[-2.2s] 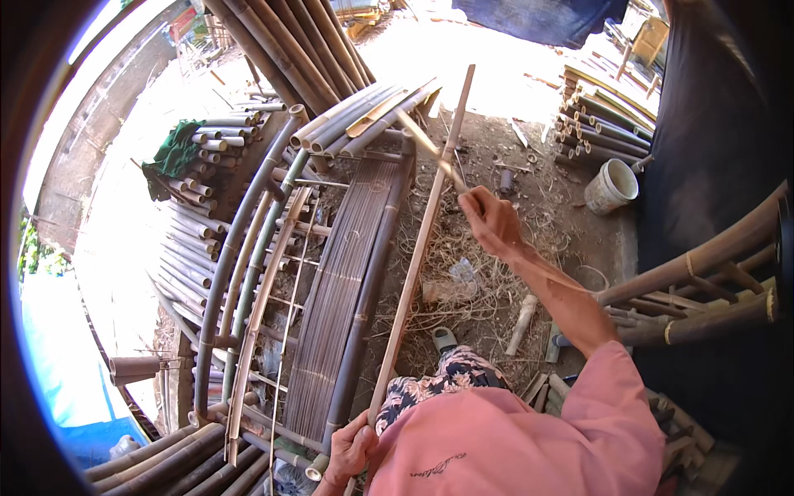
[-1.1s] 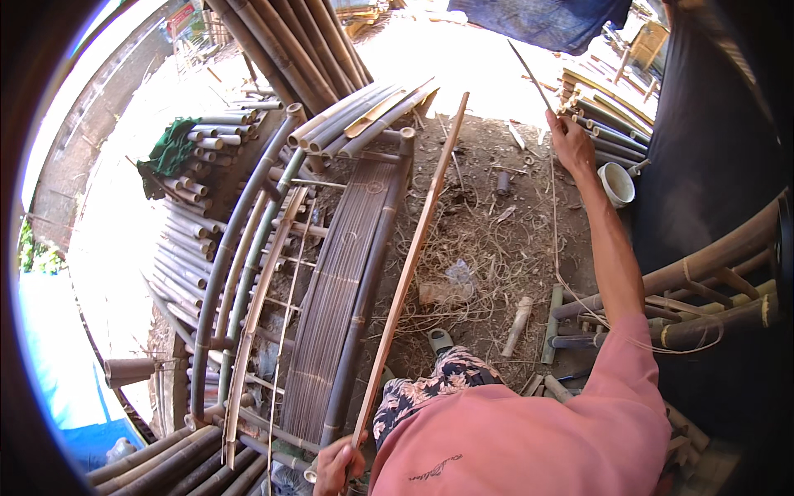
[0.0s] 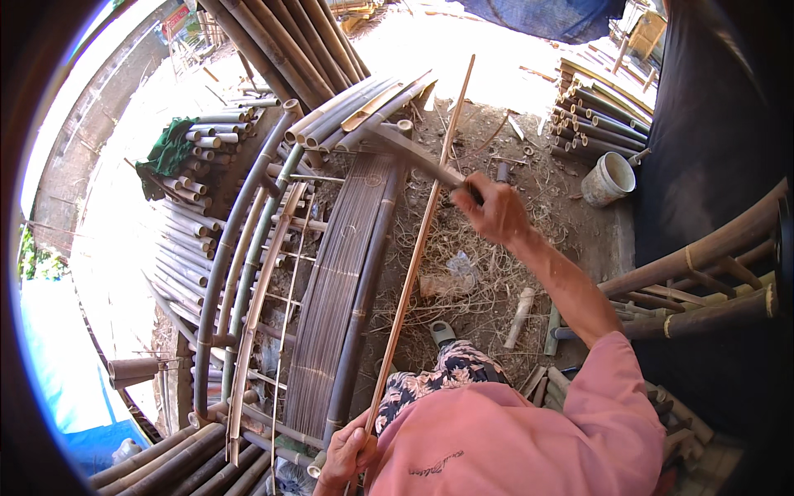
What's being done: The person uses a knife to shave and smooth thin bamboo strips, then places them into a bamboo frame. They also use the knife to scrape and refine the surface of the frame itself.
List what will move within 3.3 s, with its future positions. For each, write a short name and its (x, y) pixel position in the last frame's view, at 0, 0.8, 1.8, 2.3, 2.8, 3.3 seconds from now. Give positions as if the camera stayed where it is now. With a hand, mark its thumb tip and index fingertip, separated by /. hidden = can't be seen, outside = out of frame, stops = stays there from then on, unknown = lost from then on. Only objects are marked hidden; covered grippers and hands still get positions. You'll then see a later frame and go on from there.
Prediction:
large knife with wooden handle: (440, 171) (558, 76) (433, 188) (444, 174) (514, 142) (430, 249)
long thin bamboo strip: (419, 248) (431, 287) (415, 235) (425, 258) (355, 216) (331, 321)
left hand: (359, 430)/(375, 407) (354, 463)/(374, 446) (377, 395)/(383, 377) (364, 447)/(374, 428) (324, 392)/(318, 375) (382, 290)/(382, 280)
right hand: (457, 198)/(471, 203) (557, 81)/(563, 106) (443, 211)/(462, 203) (460, 196)/(474, 188) (503, 151)/(509, 166) (408, 253)/(403, 264)

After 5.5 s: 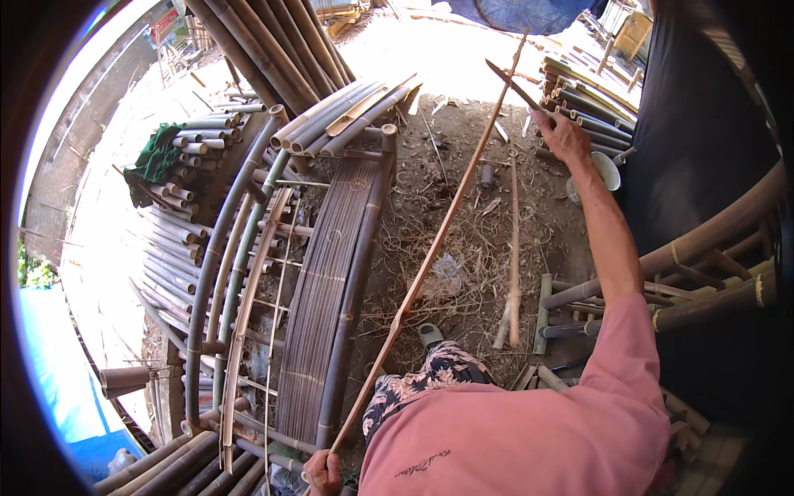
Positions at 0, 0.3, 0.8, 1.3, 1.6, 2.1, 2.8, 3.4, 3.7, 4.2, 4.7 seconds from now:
large knife with wooden handle: (531, 103) (526, 113) (615, 110) (385, 280) (380, 297) (410, 235) (439, 193) (519, 130) (584, 108) (391, 289) (443, 209)
long thin bamboo strip: (428, 263) (427, 243) (369, 268) (387, 247) (389, 256) (402, 247) (419, 247) (441, 258) (434, 265) (389, 255) (413, 267)
left hand: (335, 452)/(336, 454) (314, 453)/(315, 453) (315, 422)/(317, 419) (378, 292)/(385, 278) (377, 304)/(382, 289) (371, 369)/(376, 353) (366, 395)/(374, 381) (342, 443)/(351, 454) (310, 456)/(318, 463) (382, 308)/(388, 303) (382, 377)/(383, 364)
right hand: (532, 114)/(549, 128) (536, 131)/(553, 129) (614, 118)/(628, 126) (398, 299)/(417, 277) (399, 295)/(416, 279) (429, 260)/(442, 256) (448, 242)/(461, 238) (525, 147)/(533, 161) (578, 107)/(584, 129) (394, 304)/(421, 286) (443, 226)/(466, 228)

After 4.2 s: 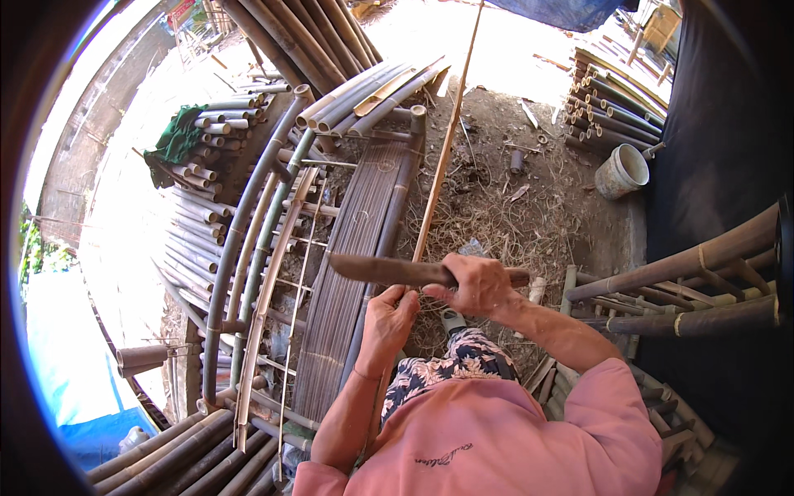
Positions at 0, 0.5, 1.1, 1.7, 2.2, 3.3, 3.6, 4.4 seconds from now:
large knife with wooden handle: (424, 274) (480, 193) (491, 172) (470, 197) (526, 155) (443, 212) (474, 172) (418, 249)
long thin bamboo strip: (423, 238) (447, 252) (440, 251) (444, 245) (473, 243) (420, 254) (431, 254) (412, 250)
left hand: (414, 294)/(419, 288) (410, 364)/(411, 350) (399, 372)/(405, 356) (408, 370)/(413, 351) (395, 410)/(399, 392) (406, 356)/(404, 338) (388, 403)/(388, 390) (402, 315)/(413, 314)
right hand: (427, 290)/(455, 272) (480, 211)/(502, 215) (501, 195)/(515, 206) (477, 218)/(496, 222) (529, 160)/(517, 177) (451, 225)/(476, 223) (484, 185)/(505, 190) (424, 268)/(452, 254)

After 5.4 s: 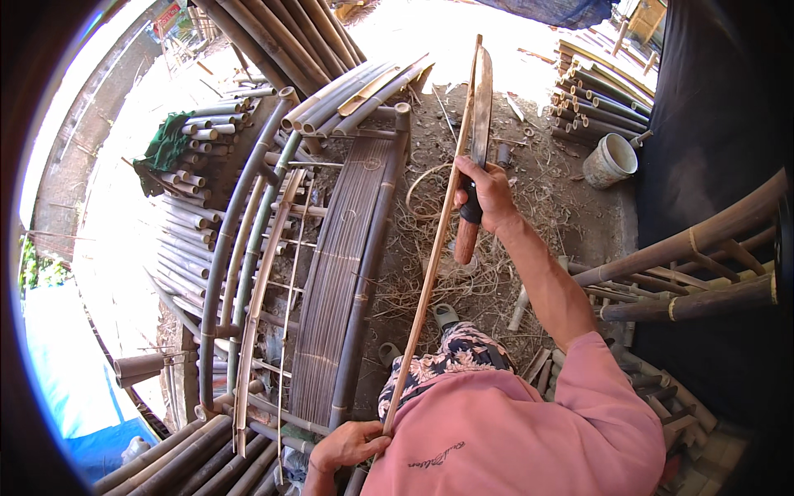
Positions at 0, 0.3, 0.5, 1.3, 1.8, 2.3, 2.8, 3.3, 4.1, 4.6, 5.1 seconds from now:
large knife with wooden handle: (479, 149) (426, 190) (407, 233) (419, 247) (423, 216) (430, 219) (440, 181) (431, 211) (472, 127) (493, 121) (404, 271)
long thin bamboo strip: (435, 254) (404, 251) (400, 253) (411, 271) (412, 276) (418, 282) (411, 273) (426, 270) (436, 275) (444, 270) (397, 264)
left hand: (389, 442)/(388, 437) (398, 292)/(412, 288) (397, 292)/(409, 296) (408, 327)/(416, 323) (407, 336)/(406, 320) (410, 364)/(407, 346) (399, 357)/(404, 340) (411, 360)/(414, 335) (407, 394)/(412, 371) (415, 378)/(421, 369) (390, 313)/(403, 302)
right hand: (458, 159)/(457, 173) (414, 193)/(421, 211) (413, 254)/(438, 231) (433, 259)/(434, 228) (428, 246)/(449, 229) (445, 235)/(460, 215) (459, 206)/(471, 205) (448, 234)/(460, 214) (487, 152)/(498, 158) (473, 123)/(472, 139) (421, 293)/(435, 266)

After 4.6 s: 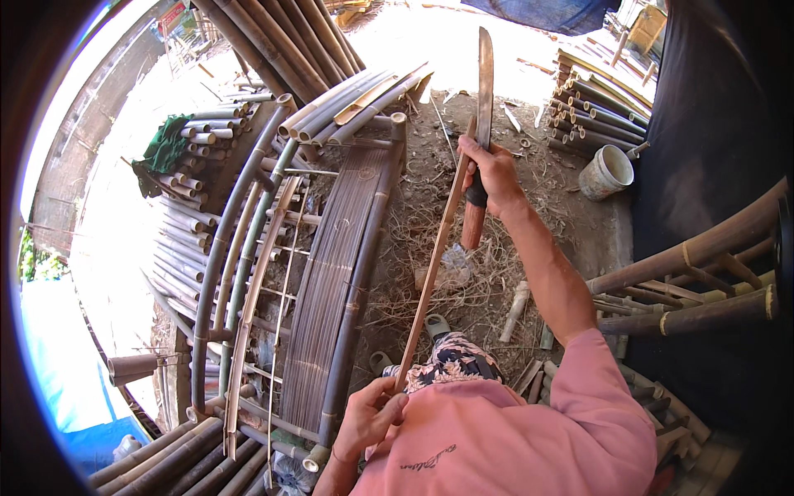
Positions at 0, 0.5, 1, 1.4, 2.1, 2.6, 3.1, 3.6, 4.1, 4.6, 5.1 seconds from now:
large knife with wooden handle: (483, 136) (390, 285) (413, 207) (412, 222) (524, 133) (438, 182) (432, 196) (447, 241) (311, 329) (298, 219) (315, 183)
long thin bamboo strip: (428, 285) (383, 277) (395, 280) (403, 277) (422, 264) (421, 266) (414, 274) (192, 418) (222, 417) (234, 308) (255, 277)
left hand: (398, 389)/(405, 381) (375, 325)/(388, 315) (386, 348)/(389, 324) (392, 367)/(393, 344) (411, 403)/(412, 380) (416, 359)/(415, 342) (408, 377)/(407, 360) (189, 417)/(203, 404) unknown
right hand: (462, 139)/(461, 154) (405, 307)/(421, 280) (416, 250)/(432, 246) (431, 242)/(443, 240) (511, 116)/(511, 140) (448, 207)/(458, 212) (449, 212)/(458, 206) (421, 222)/(432, 231) (301, 333)/(319, 344) (289, 222)/(296, 222) (312, 190)/(316, 194)

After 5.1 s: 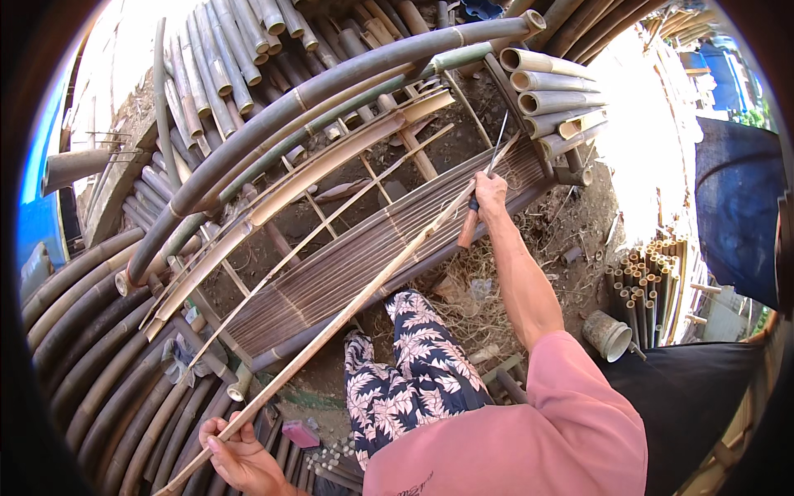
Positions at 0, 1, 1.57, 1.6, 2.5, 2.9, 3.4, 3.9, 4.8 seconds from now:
large knife with wooden handle: (488, 171) (398, 205) (273, 250) (254, 259) (171, 364) (179, 355) (257, 270) (399, 302) (411, 314)
long thin bamboo strip: (360, 301) (318, 291) (265, 311) (263, 312) (265, 297) (268, 293) (266, 292) (288, 278) (305, 270)
left hand: (207, 439)/(208, 415) (250, 354)/(254, 349) (260, 311)/(271, 307) (260, 310)/(270, 306) (265, 297)/(276, 289) (265, 294)/(278, 290) (230, 324)/(230, 337) (240, 304)/(232, 313) (256, 296)/(239, 297)
right hand: (477, 173)/(475, 179) (410, 216)/(411, 207) (276, 252)/(278, 247) (261, 259)/(261, 255) (165, 359)/(166, 356) (174, 348)/(172, 345) (263, 279)/(258, 270) (403, 314)/(405, 318) (410, 332)/(417, 311)

